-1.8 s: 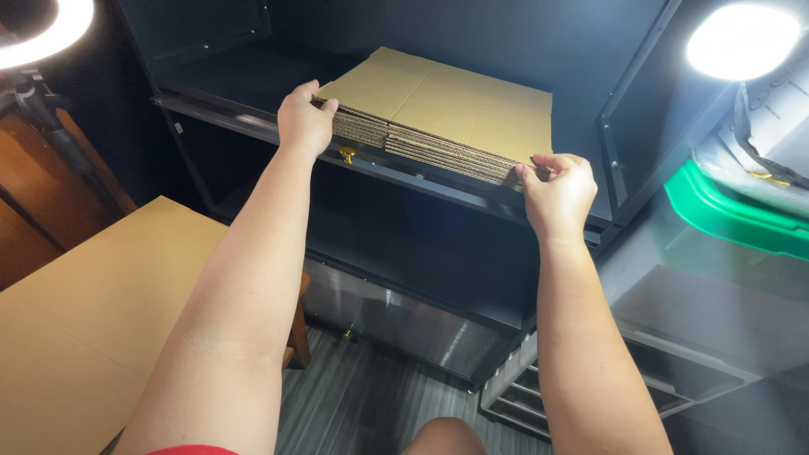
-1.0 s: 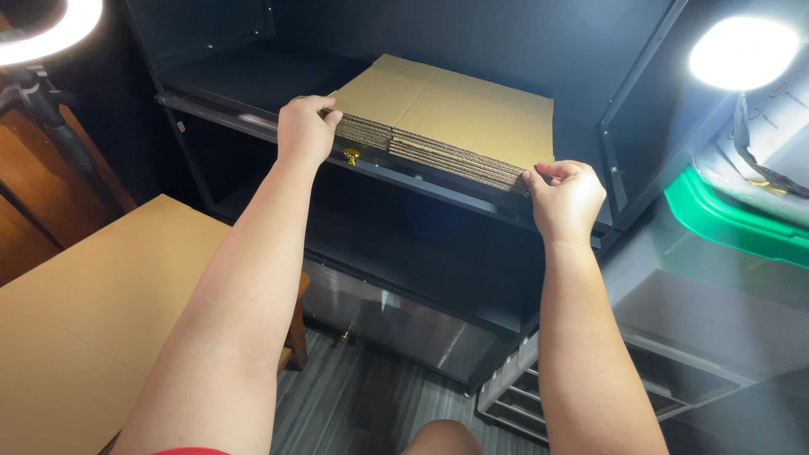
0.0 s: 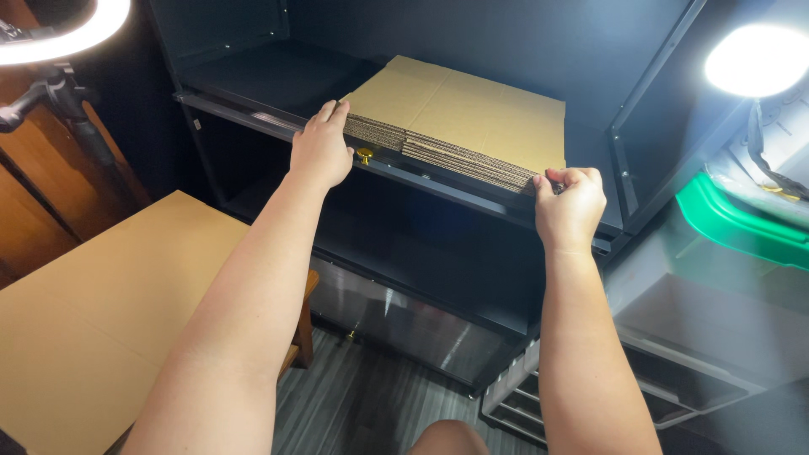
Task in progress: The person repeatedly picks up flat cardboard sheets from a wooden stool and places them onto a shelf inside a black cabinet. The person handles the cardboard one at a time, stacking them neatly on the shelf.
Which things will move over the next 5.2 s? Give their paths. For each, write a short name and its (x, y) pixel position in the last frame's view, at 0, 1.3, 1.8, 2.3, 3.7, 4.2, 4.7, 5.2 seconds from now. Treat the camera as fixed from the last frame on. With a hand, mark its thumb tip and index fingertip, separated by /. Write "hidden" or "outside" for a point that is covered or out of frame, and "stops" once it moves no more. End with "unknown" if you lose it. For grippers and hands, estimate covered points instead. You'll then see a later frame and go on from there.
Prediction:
flat cardboard sheet: (458, 111) (431, 116) stops
flat cardboard sheet: (124, 322) (124, 322) (123, 314) (119, 317) (132, 320) (145, 318) (156, 323) (159, 318)
left hand: (349, 150)/(344, 106) outside outside outside outside outside outside outside
right hand: (540, 179)/(552, 175) (336, 239)/(334, 234) (272, 268)/(298, 248) (268, 271)/(296, 251) (283, 277)/(306, 262) (306, 282)/(319, 280) (324, 304)/(332, 291) (327, 308)/(332, 297)

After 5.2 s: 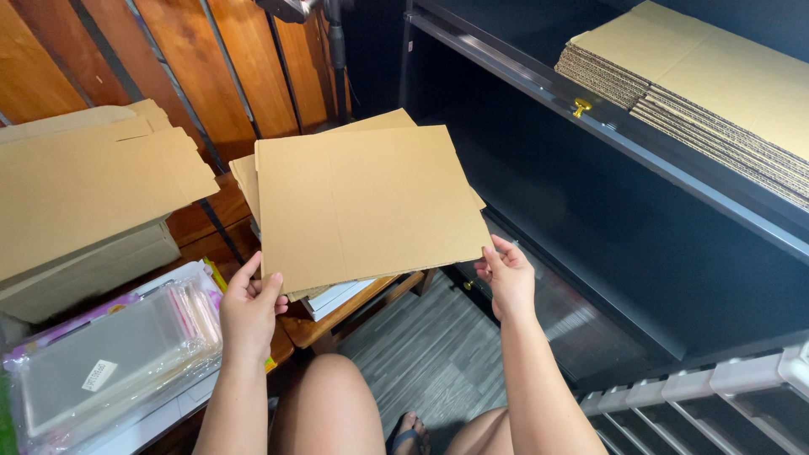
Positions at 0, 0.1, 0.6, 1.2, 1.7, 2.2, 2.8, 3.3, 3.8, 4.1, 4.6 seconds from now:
flat cardboard sheet: (367, 205) (367, 205) (366, 204) (357, 209) (429, 149) (723, 56) (791, 28) (771, 48) (765, 62) (758, 66) (757, 65)
left hand: (277, 276)/(257, 256) (277, 276)/(257, 256) (277, 276)/(256, 256) (268, 277)/(241, 250) (288, 272)/(227, 203) (552, 72)/(519, 29) (627, 21)/outside (625, 27)/outside (619, 41)/(604, 17) (616, 50)/(597, 25) (617, 54)/(595, 33)
right hand: (487, 247)/(492, 239) (486, 247)/(491, 239) (487, 247)/(492, 239) (487, 248)/(487, 237) (649, 244)/(647, 220) outside outside outside outside outside outside

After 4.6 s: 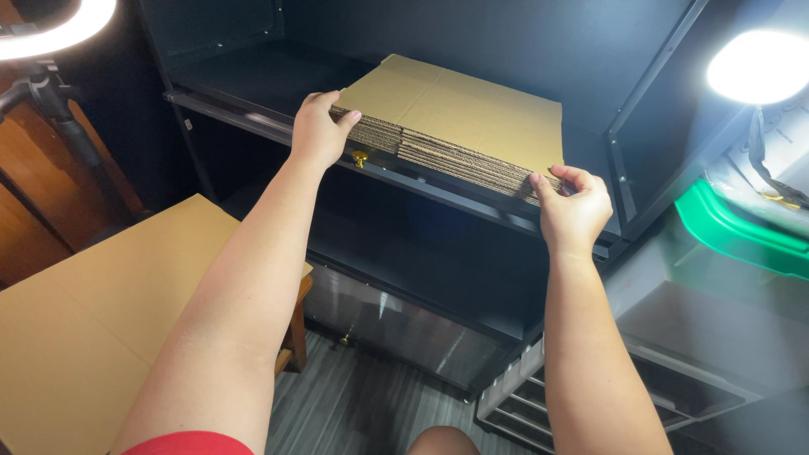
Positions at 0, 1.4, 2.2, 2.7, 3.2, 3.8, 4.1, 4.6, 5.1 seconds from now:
flat cardboard sheet: (453, 110) (457, 114) (456, 115) (402, 125) stops
left hand: (360, 112)/(338, 96) (354, 116)/(337, 96) (352, 126)/(331, 91) (282, 255)/(264, 230) outside outside outside outside outside
right hand: (535, 178)/(556, 170) (535, 181)/(560, 174) (536, 181)/(554, 177) (503, 212)/(510, 214) (312, 298)/(315, 286) (304, 275)/(321, 265) (298, 277)/(305, 265) (298, 302)/(303, 289) (311, 323)/(318, 316)

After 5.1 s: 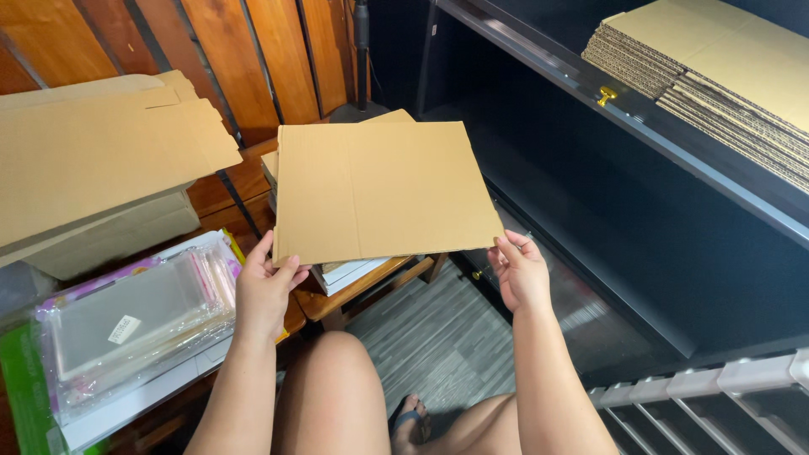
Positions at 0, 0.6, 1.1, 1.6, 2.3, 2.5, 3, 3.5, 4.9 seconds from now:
flat cardboard sheet: (382, 190) (382, 189) (379, 190) (369, 190) (586, 46) (691, 49) (790, 43) (790, 51) (797, 56)
left hand: (294, 258)/(268, 234) (296, 259)/(267, 233) (292, 260)/(265, 236) (280, 256)/(244, 236) (436, 114)/(403, 77) (536, 72)/(507, 36) (646, 16)/outside (655, 14)/outside (639, 31)/(639, 16)
right hand: (500, 235)/(506, 233) (497, 239)/(504, 229) (495, 236)/(500, 224) (500, 225)/(504, 208) outside outside outside outside outside

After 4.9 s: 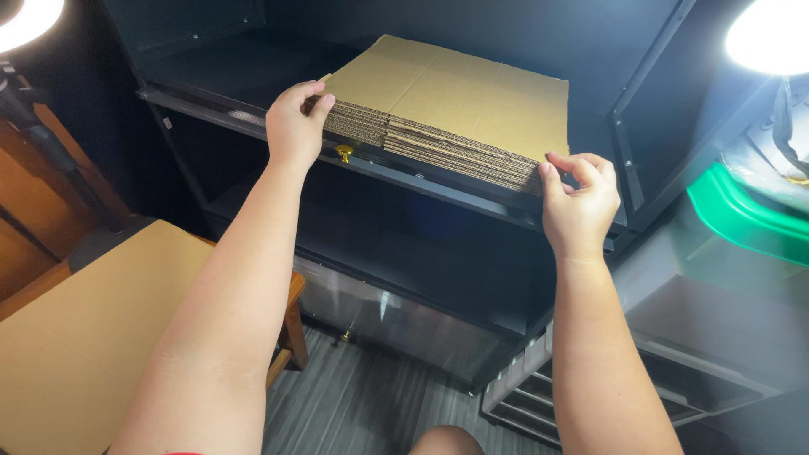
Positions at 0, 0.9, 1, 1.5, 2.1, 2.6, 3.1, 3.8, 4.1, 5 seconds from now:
flat cardboard sheet: (453, 92) (450, 96) (422, 93) stops
smaller flat cardboard sheet: (101, 335) (101, 335) (101, 335) (101, 335) (101, 335) (75, 347) (76, 350) (67, 353) (79, 350) (81, 353)
left hand: (329, 97)/(325, 83) (328, 126)/(312, 91) (321, 147)/(304, 118) outside/(59, 441) outside (57, 405)/(48, 398) (52, 411)/(43, 407) outside outside outside
right hand: (547, 164)/(549, 157) (541, 176)/(554, 157) (537, 183)/(556, 159) (403, 279)/(405, 273) (232, 350)/(230, 338) (189, 323)/(212, 291) (194, 327)/(217, 292) (208, 312)/(254, 264) (247, 286)/(258, 271) (262, 287)/(264, 279)

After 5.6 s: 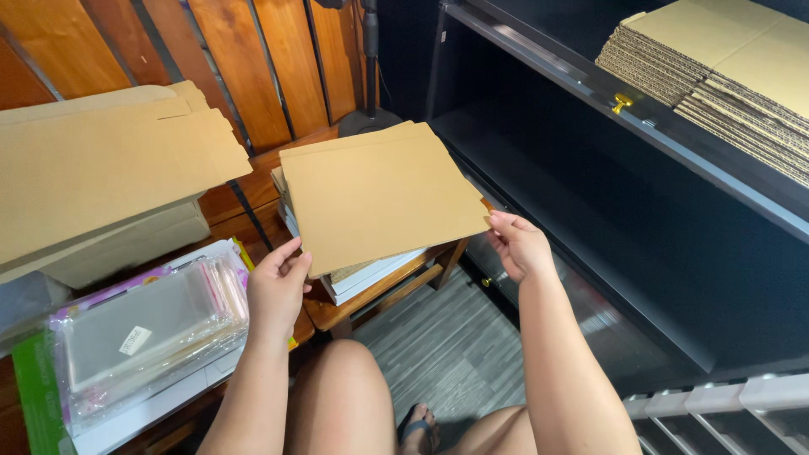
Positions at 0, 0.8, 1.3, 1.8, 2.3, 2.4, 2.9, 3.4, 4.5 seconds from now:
smaller flat cardboard sheet: (382, 202) (382, 209) (390, 211) (584, 102) outside outside outside outside outside
left hand: (308, 255)/(297, 241) (311, 271)/(291, 250) (316, 274)/(290, 253) (449, 171)/(420, 146) (659, 55)/(626, 13) (673, 47)/(643, 7) (697, 28)/outside (684, 38)/(691, 19) (653, 46)/(663, 34)
right hand: (489, 216)/(493, 212) (483, 246)/(491, 231) (497, 243)/(500, 234) (724, 198)/(745, 187) outside outside outside outside outside

